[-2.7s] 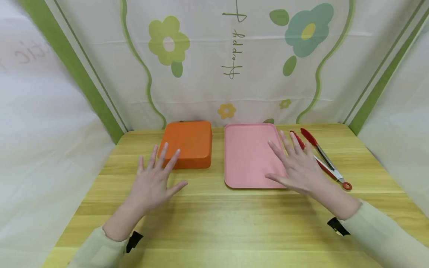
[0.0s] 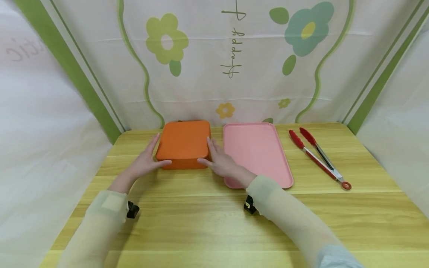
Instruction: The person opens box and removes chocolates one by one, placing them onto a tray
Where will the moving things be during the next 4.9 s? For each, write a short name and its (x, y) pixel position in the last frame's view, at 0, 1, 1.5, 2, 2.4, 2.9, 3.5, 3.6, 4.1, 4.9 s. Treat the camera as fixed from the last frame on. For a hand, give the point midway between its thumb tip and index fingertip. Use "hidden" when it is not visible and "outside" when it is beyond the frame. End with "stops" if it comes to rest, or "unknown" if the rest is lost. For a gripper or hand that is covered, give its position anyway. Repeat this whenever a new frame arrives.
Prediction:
orange square box lid: (184, 140) (184, 140) (184, 140) (184, 140) (184, 140) (185, 138) (185, 138) (185, 138) (184, 137) (188, 150)
left hand: (163, 147) (165, 151) (166, 151) (165, 151) (165, 151) (165, 150) (162, 147) (160, 146) (156, 145) (157, 157)
right hand: (202, 148) (201, 148) (201, 148) (201, 145) (202, 143) (201, 141) (201, 142) (201, 142) (205, 138) (212, 145)

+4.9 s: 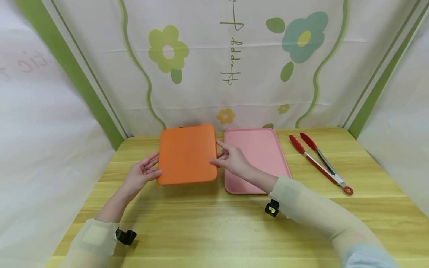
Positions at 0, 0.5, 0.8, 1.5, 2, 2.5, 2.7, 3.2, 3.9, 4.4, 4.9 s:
orange square box lid: (188, 155) (188, 167) (187, 179) (183, 198) (182, 202) stops
left hand: (159, 162) (158, 174) (156, 181) (153, 196) (155, 199) stops
right hand: (212, 150) (214, 160) (211, 171) (209, 189) (208, 193) stops

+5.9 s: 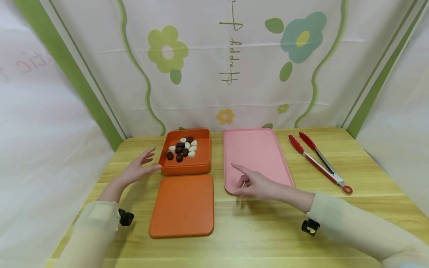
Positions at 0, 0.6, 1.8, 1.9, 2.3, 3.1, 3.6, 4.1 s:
red-tipped metal tongs: (320, 163) (320, 163) (320, 163) (320, 163) (320, 163) (319, 161) (323, 155) (312, 144)
left hand: (156, 157) (165, 155) stops
right hand: (233, 179) (249, 170) (311, 151) (315, 152) (320, 157) (318, 160) (324, 155) (316, 146)

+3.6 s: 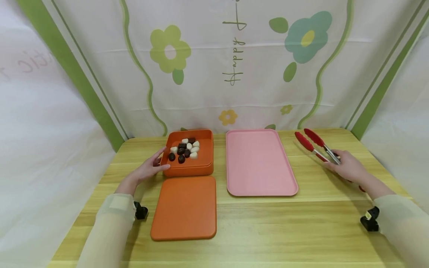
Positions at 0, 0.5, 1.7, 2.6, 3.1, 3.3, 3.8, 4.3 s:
red-tipped metal tongs: (328, 157) (318, 146) (278, 148) (257, 134) (237, 132) (226, 137) (210, 142) (206, 146)
right hand: (329, 157) (321, 148) (277, 150) (255, 136) (235, 135) (224, 138) (209, 143) (204, 148)

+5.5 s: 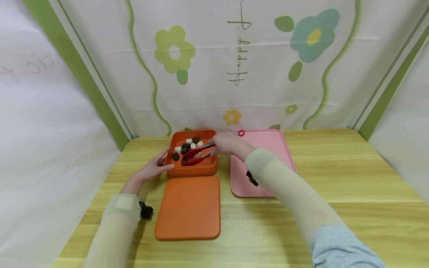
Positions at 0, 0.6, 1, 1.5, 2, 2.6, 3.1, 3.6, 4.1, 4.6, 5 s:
red-tipped metal tongs: (210, 148) (219, 137) (235, 130) (259, 124) (277, 128) (280, 132) (274, 135) (274, 136) (276, 132) (266, 128) (250, 131)
dark chocolate piece: (185, 159) (189, 145) (203, 135) (224, 130) (242, 131) (247, 133) (243, 137) stops
right hand: (208, 152) (217, 139) (233, 132) (257, 129) (274, 131) (277, 134) (272, 137) (272, 137) (273, 132) (263, 130) (247, 132)

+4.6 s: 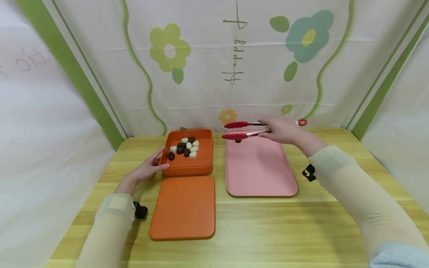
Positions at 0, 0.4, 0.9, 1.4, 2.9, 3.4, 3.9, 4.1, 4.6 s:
red-tipped metal tongs: (261, 128) (246, 130) (229, 136) (220, 139) (215, 144) (222, 140) (237, 130) (245, 127) (265, 128)
white chocolate piece: (193, 154) (193, 154) (193, 154) (193, 154) (191, 156) (191, 149) (200, 136) (205, 132) (224, 131)
right hand: (259, 130) (242, 132) (227, 139) (219, 143) (217, 148) (220, 142) (235, 133) (243, 129) (264, 129)

